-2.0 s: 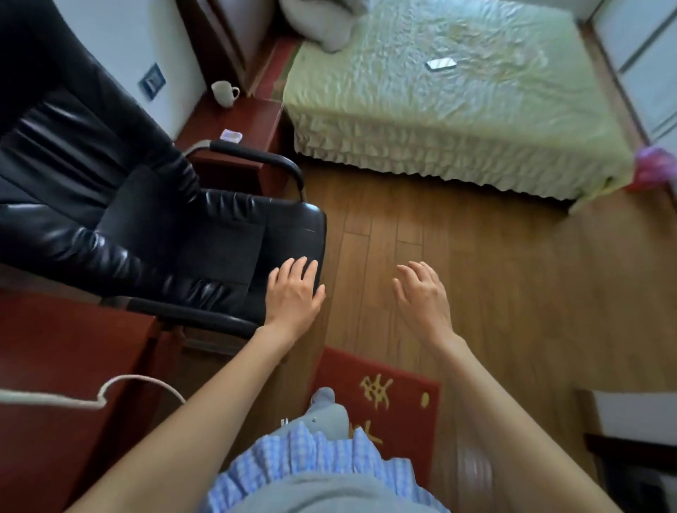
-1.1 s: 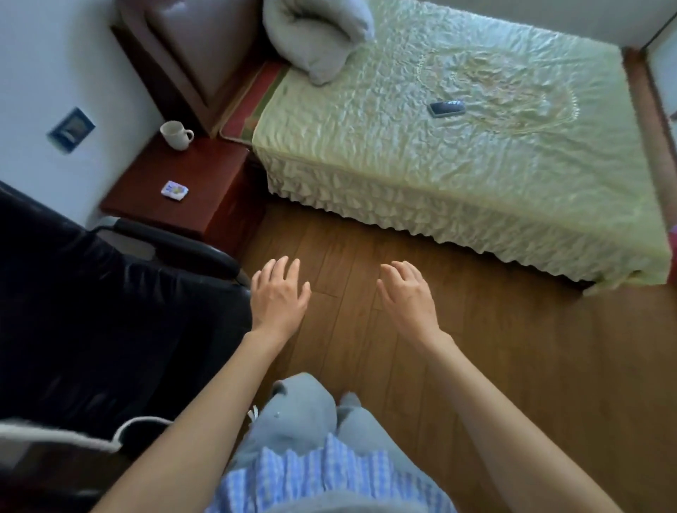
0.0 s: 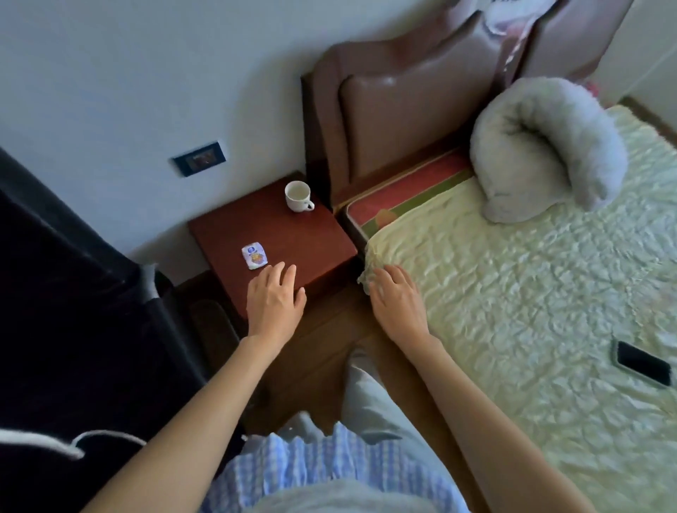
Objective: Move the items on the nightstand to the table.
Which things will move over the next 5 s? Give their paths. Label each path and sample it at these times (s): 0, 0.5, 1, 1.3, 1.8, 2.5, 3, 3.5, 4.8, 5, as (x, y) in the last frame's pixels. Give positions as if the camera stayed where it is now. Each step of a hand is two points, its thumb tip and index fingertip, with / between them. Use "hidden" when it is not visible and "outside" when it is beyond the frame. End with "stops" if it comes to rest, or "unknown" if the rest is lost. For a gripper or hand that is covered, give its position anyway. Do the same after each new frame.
white ceramic mug: (298, 197) (298, 197) (298, 197) (298, 197) (298, 197) (297, 198) (291, 173) (292, 176) outside outside
small purple tissue pack: (254, 255) (254, 255) (254, 255) (254, 255) (260, 254) (272, 245) (246, 212) (232, 216) outside outside
left hand: (300, 291)/(289, 269) (272, 246)/(259, 233) (260, 237)/(248, 228) (262, 253)/(248, 242) (268, 261)/(249, 246) (270, 247)/(264, 236) (246, 215)/(235, 202) (232, 219)/(210, 205) outside outside
right hand: (374, 282)/(376, 269) (333, 214)/(332, 208) (309, 195)/(311, 193) (307, 205)/(308, 194) (307, 210)/(309, 195) (307, 197)/(312, 199) (303, 172)/(311, 171) (292, 165)/(302, 165) outside outside

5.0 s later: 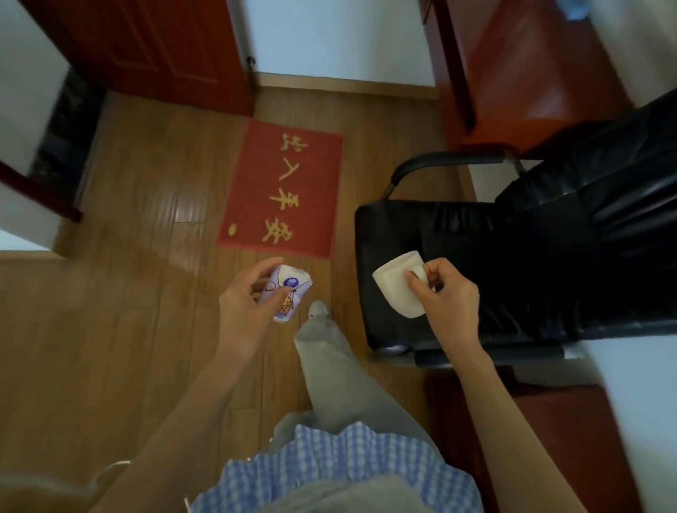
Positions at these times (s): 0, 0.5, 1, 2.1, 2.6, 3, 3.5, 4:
white ceramic mug: (402, 283) (393, 108) (376, 21) outside outside outside outside outside
small purple tissue pack: (286, 292) (303, 106) outside outside outside outside stops
left hand: (287, 289)/(281, 261) (302, 102)/(297, 75) outside outside outside outside outside (525, 0)/outside
right hand: (409, 274)/(419, 281) (399, 94)/(407, 103) (381, 6)/(386, 11) outside outside outside outside outside

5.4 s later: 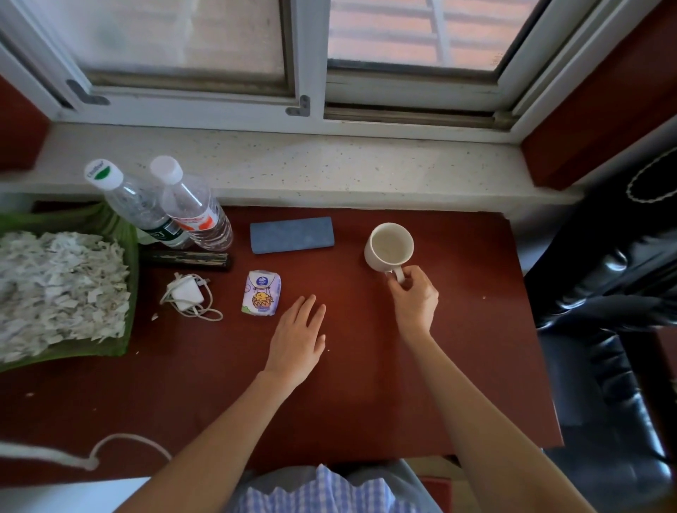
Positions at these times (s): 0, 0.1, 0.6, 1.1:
white ceramic mug: (388, 248) (386, 243) (369, 231) (371, 232)
right hand: (390, 278)/(398, 285) (387, 273)/(396, 281) (369, 261)/(378, 270) (360, 268)/(373, 264)

